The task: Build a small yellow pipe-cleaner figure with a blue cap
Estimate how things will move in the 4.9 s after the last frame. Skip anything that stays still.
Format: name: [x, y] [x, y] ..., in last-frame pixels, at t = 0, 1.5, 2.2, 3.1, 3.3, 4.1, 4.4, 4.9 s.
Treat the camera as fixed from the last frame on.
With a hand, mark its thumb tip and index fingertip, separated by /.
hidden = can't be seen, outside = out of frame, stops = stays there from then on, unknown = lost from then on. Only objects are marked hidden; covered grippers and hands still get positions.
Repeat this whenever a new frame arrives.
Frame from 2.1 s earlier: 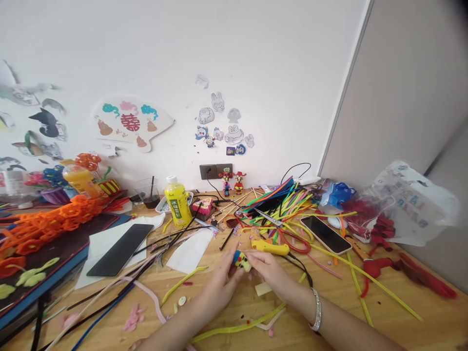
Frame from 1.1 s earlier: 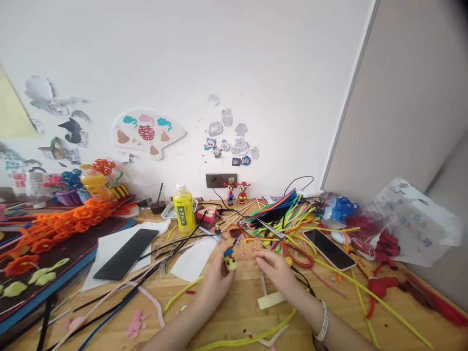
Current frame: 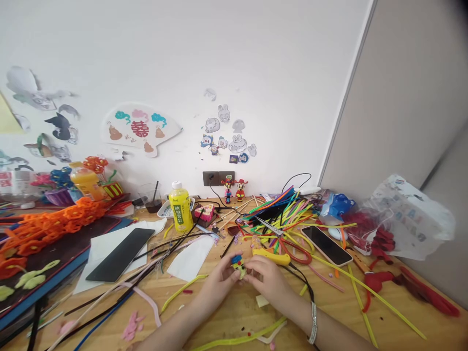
yellow pipe-cleaner figure with blue cap: [238, 265] [227, 256] [215, 256] [222, 269] stops
left hand: [221, 274]/[221, 257] [214, 261]/[210, 267] [208, 255]/[203, 261] [206, 267]/[210, 266] [207, 267]/[210, 268] [213, 266]/[212, 276] stops

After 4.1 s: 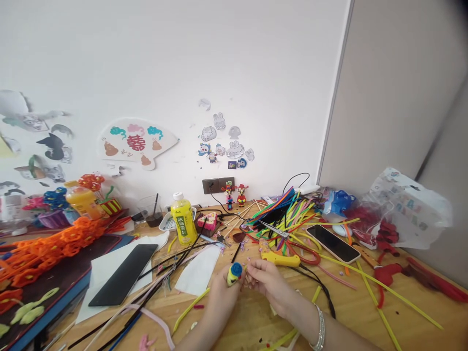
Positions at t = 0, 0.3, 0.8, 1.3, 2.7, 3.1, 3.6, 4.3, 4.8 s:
yellow pipe-cleaner piece: [246, 265] [246, 265] [245, 271] [245, 270] [246, 314] [241, 314] [232, 314] [244, 274] [245, 270]
left hand: [223, 275]/[223, 285] [222, 275]/[222, 285] [223, 277]/[224, 287] [228, 274]/[224, 288] [231, 277]/[227, 284] [229, 275]/[227, 282] [229, 274]/[225, 285] [217, 284]/[220, 286] [216, 280]/[224, 275]

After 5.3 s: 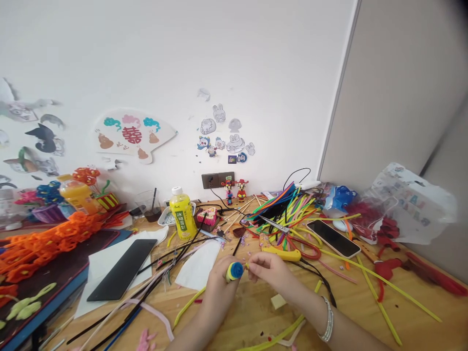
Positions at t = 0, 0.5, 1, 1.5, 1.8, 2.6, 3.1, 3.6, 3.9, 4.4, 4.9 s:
left hand: [219, 270]/[224, 272] [221, 269]/[225, 271] [224, 267]/[222, 279] [230, 268]/[222, 283] [229, 268]/[224, 282] [228, 272]/[226, 284] [230, 271]/[226, 286] [231, 269]/[225, 285] [231, 271]/[225, 286] [227, 274]/[226, 284] [223, 278]/[224, 286]

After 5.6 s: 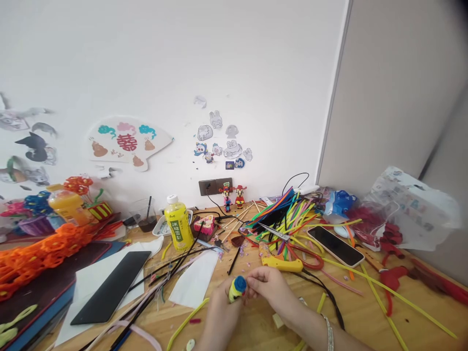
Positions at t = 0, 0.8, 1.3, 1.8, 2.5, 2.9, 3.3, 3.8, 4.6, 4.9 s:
yellow pipe-cleaner figure with blue cap: [237, 289] [234, 286] [233, 284] [229, 278] [246, 297] [252, 304] [254, 313] [251, 309] [239, 296] [247, 308]
cream lighter: [279, 320] [279, 320] [279, 320] [286, 311] [280, 258] [272, 278] [272, 283] [272, 284] [270, 273] [279, 279]
yellow pipe-cleaner piece: hidden hidden hidden [239, 273] [255, 280] [261, 289] [263, 294] [262, 292] [252, 277] [260, 288]
right hand: [222, 280]/[223, 291] [222, 277]/[222, 285] [258, 262]/[252, 254] [267, 302]/[261, 288] [257, 272]/[255, 269] [247, 295]/[243, 297] [247, 299]/[249, 307] [247, 296]/[248, 303] [249, 289]/[248, 279] [247, 290]/[244, 289]

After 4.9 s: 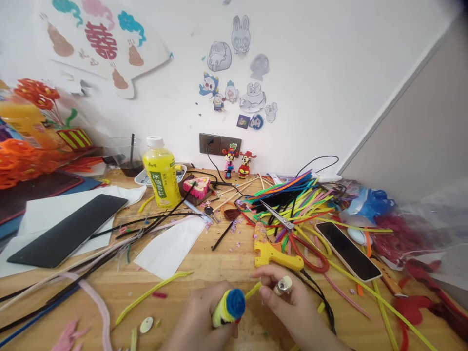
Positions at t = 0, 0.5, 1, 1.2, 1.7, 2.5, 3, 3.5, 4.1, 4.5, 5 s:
yellow pipe-cleaner figure with blue cap: [230, 307] [230, 310] [231, 310] [225, 310] [223, 313] [225, 317] [224, 315] stops
cream lighter: [282, 287] [285, 288] [290, 288] [288, 283] [275, 281] [274, 283] [276, 285] [276, 286] [270, 294] [266, 295] [269, 289]
left hand: [206, 321]/[209, 332] [215, 318]/[212, 338] [215, 321]/[214, 341] [210, 317]/[213, 333] [207, 318]/[206, 339] [209, 321]/[207, 344] [208, 322]/[205, 343] [207, 322]/[205, 341] [207, 319]/[205, 336] [208, 321]/[203, 336] [208, 322]/[207, 340]
right hand: [237, 290]/[231, 283] [238, 291]/[234, 296] [240, 288]/[239, 299] [245, 290]/[240, 285] [255, 279]/[254, 303] [253, 280]/[257, 305] [255, 281]/[255, 305] [255, 283]/[253, 306] [251, 293]/[251, 311] [249, 294]/[245, 310] [249, 288]/[252, 306]

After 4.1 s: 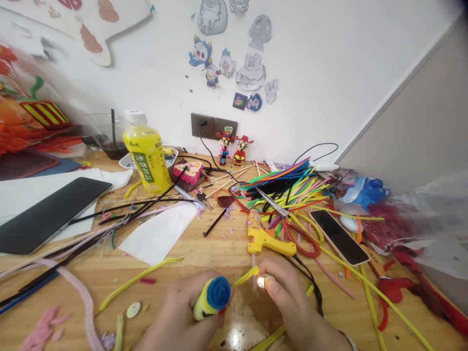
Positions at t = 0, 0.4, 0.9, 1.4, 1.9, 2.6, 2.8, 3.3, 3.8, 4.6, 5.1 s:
yellow pipe-cleaner figure with blue cap: [213, 297] [213, 298] [213, 297] [216, 310] [216, 308] [214, 302] [213, 300] [198, 278] [190, 272] [174, 261] [181, 268]
cream lighter: [262, 282] [256, 283] [260, 278] [256, 281] [258, 273] [263, 279] [267, 272] [245, 307] [262, 324] stops
red-handled scissors: [287, 214] [287, 214] [287, 214] [287, 214] [287, 214] [287, 214] [287, 214] [287, 214] [287, 214] [264, 247] [250, 261]
yellow pipe-cleaner piece: [246, 276] [246, 277] [248, 277] [254, 289] [254, 287] [251, 281] [248, 278] [228, 254] [221, 245] [207, 230] [213, 247]
left hand: [196, 304]/[193, 321] [197, 306]/[191, 321] [196, 307]/[195, 325] [199, 314]/[204, 329] [198, 314]/[198, 335] [200, 305]/[194, 331] [198, 302]/[192, 327] [192, 274]/[186, 296] unknown
right hand: [242, 280]/[241, 296] [239, 281]/[235, 295] [240, 274]/[243, 290] [239, 275]/[237, 287] [240, 269]/[240, 286] [244, 273]/[242, 288] [245, 270]/[243, 284] [217, 294]/[215, 273] [275, 231]/[273, 211] [240, 269]/[236, 244] [232, 287]/[228, 262]

